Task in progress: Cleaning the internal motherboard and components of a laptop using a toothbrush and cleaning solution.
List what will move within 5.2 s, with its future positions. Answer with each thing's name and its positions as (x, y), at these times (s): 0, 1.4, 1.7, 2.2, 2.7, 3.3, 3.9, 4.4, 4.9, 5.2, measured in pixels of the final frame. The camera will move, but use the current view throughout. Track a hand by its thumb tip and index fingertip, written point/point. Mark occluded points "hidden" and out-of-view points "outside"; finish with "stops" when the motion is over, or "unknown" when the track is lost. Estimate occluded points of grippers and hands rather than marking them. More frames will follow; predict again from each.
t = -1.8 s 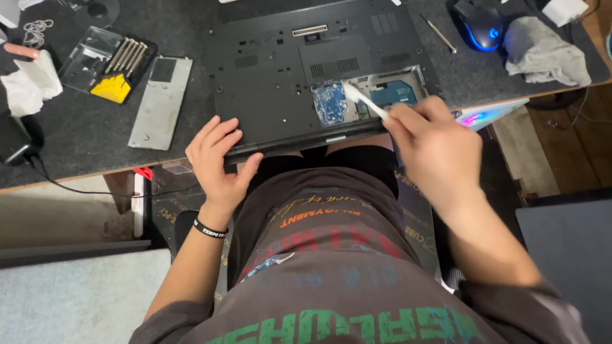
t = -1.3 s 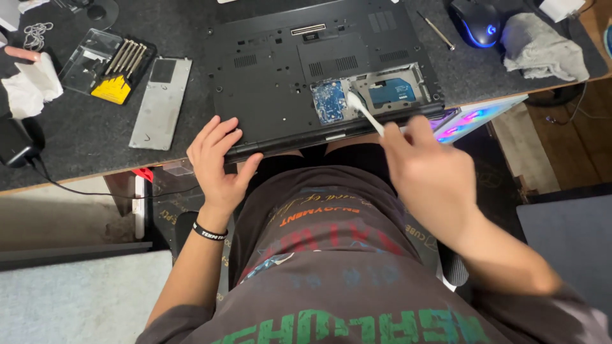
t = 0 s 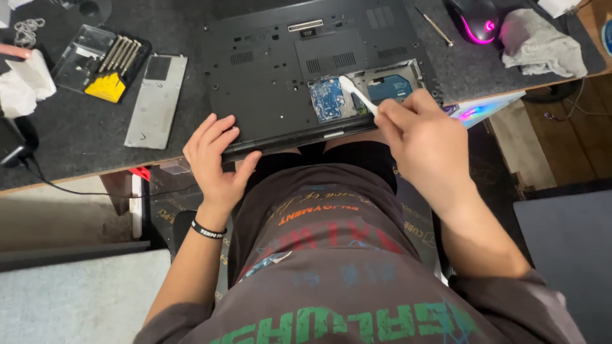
white toothbrush: (378, 112) (393, 117) (392, 110) (374, 87) (380, 75) (415, 87) (399, 96) (410, 98) (416, 118) (408, 117)
left hand: (260, 151)/(237, 131) (262, 151)/(238, 131) (263, 153)/(238, 132) (263, 152)/(239, 131) (264, 153)/(239, 132) (306, 194)/(295, 171) (300, 185)/(283, 124) (298, 187)/(281, 126) (261, 152)/(269, 128) (246, 139)/(256, 122)
right hand: (387, 117)/(383, 113) (401, 124)/(396, 107) (400, 116)/(394, 102) (383, 92)/(376, 80) (388, 81)/(378, 70) (427, 116)/(422, 81) (411, 115)/(397, 112) (421, 110)/(414, 106) (428, 122)/(420, 112) (420, 123)/(412, 113)

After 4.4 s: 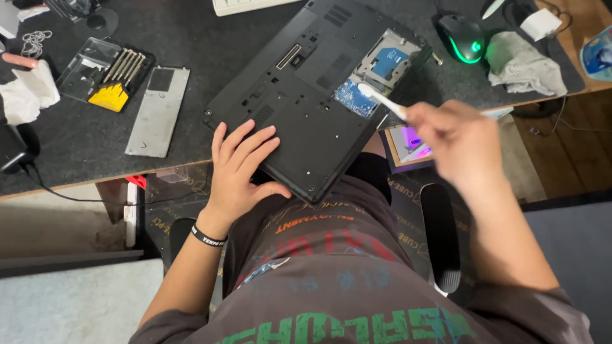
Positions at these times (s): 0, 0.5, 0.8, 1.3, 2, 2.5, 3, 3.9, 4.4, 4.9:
white toothbrush: (404, 113) (409, 131) (401, 130) (398, 111) (382, 131) (377, 91) (363, 87) (366, 90) (394, 66) (393, 79)
left hand: (296, 196)/(280, 137) (260, 161)/(268, 139) (246, 148)/(256, 133) (242, 149)/(253, 129) (277, 185)/(269, 162) (261, 179)/(251, 155) (259, 176)/(248, 153) stops
right hand: (413, 124)/(407, 120) (420, 135)/(413, 126) (413, 137)/(405, 126) (404, 129)/(396, 121) (398, 134)/(390, 124) (391, 86)/(380, 80) (359, 96)/(364, 82) (365, 91)/(368, 82) (391, 72)/(391, 61) (390, 83)/(388, 71)

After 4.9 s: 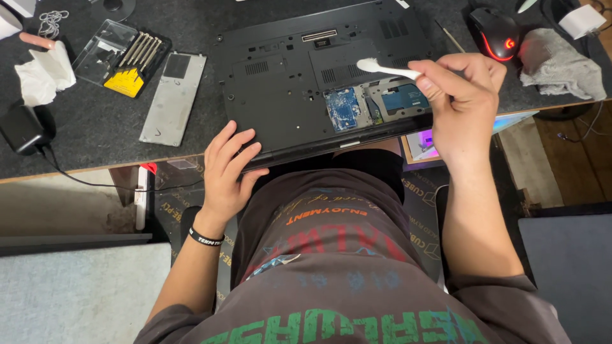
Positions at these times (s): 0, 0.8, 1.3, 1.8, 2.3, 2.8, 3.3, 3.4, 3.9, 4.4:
white toothbrush: (417, 75) (391, 93) (393, 107) (385, 101) (432, 90) (409, 126) (362, 146) (355, 142) (344, 155) (367, 147)
right hand: (414, 79)/(413, 66) (385, 91)/(398, 86) (387, 100)/(404, 91) (383, 100)/(400, 92) (437, 92)/(453, 90) (420, 184)/(401, 158) (352, 194)/(348, 148) (336, 174)/(338, 136) (343, 172)/(334, 150) (369, 166)/(357, 146)

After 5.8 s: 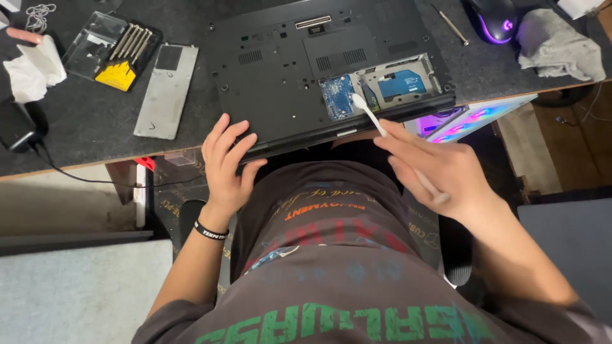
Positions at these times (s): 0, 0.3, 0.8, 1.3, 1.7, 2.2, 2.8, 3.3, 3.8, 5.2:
white toothbrush: (390, 140) (389, 136) (382, 136) (373, 132) (378, 141) (348, 152) (351, 148) (350, 144) (367, 144) (343, 141)
right hand: (396, 156)/(379, 140) (394, 154)/(379, 139) (387, 154)/(373, 141) (383, 151)/(368, 135) (386, 156)/(371, 139) (345, 165)/(340, 141) (346, 164)/(343, 139) (347, 160)/(343, 136) (367, 157)/(358, 134) (349, 158)/(338, 140)

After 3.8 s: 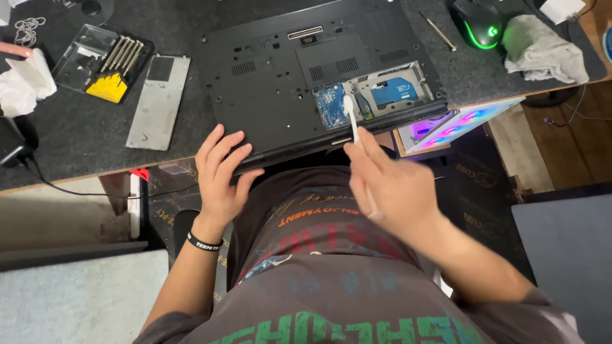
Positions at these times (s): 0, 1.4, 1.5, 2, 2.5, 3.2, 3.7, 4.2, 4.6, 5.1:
white toothbrush: (359, 150) (335, 148) (353, 144) (347, 137) (331, 160) (223, 81) (239, 83) stops
gray cloth: (543, 53) (543, 53) (543, 53) (543, 53) (543, 53) (561, 26) (336, 97) (339, 75) (347, 83) (357, 92)
left hand: (265, 170)/(250, 144) (263, 168)/(249, 142) (263, 168)/(249, 142) (262, 166)/(249, 141) (343, 191)/(346, 140) (231, 102)/(221, 60) (246, 103)/(265, 92) (244, 104)/(263, 95) (244, 108)/(258, 95) (243, 109)/(258, 95)
right hand: (360, 163)/(350, 141) (342, 165)/(330, 147) (350, 158)/(339, 139) (351, 157)/(340, 138) (337, 180)/(334, 170) (572, 25)/outside (332, 125)/(316, 114) (324, 118)/(313, 86) (330, 114)/(320, 98) (326, 103)/(321, 97)

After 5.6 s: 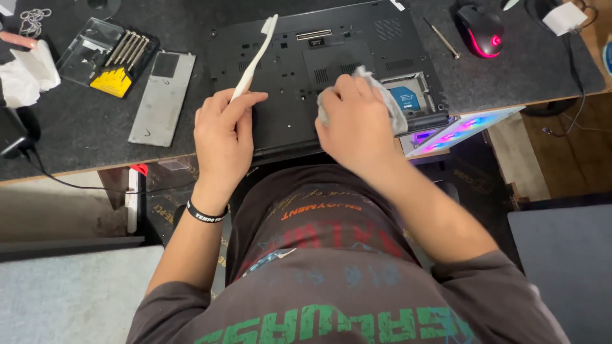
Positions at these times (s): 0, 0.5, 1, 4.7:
white toothbrush: (242, 86) (245, 82) (237, 84) (373, 102)
gray cloth: (365, 102) (333, 74) (549, 65) (537, 59)
left hand: (247, 103)/(268, 97) (249, 109)/(264, 98) (247, 110)/(258, 96) (279, 288)/(260, 266)
right hand: (325, 112)/(330, 103) (289, 105)/(294, 82) (565, 24)/(568, 17) (380, 102)/(383, 95)

